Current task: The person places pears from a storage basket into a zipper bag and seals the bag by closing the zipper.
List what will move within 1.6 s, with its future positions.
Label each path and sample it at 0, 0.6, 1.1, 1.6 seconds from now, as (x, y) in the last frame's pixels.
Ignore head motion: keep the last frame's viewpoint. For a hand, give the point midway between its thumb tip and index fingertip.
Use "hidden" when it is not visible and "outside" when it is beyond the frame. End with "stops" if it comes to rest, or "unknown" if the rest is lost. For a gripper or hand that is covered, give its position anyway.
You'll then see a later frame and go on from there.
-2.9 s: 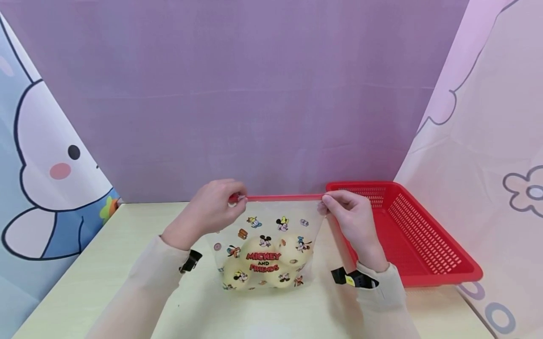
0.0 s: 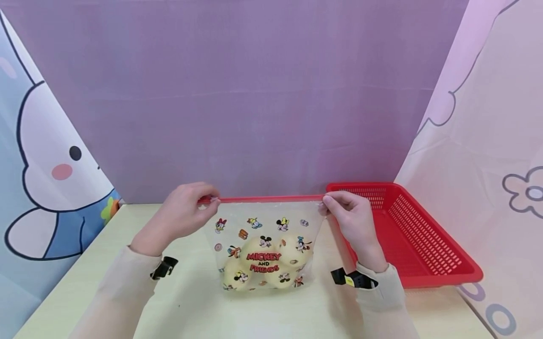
left hand: (217, 202) (214, 202) (209, 203) (206, 204)

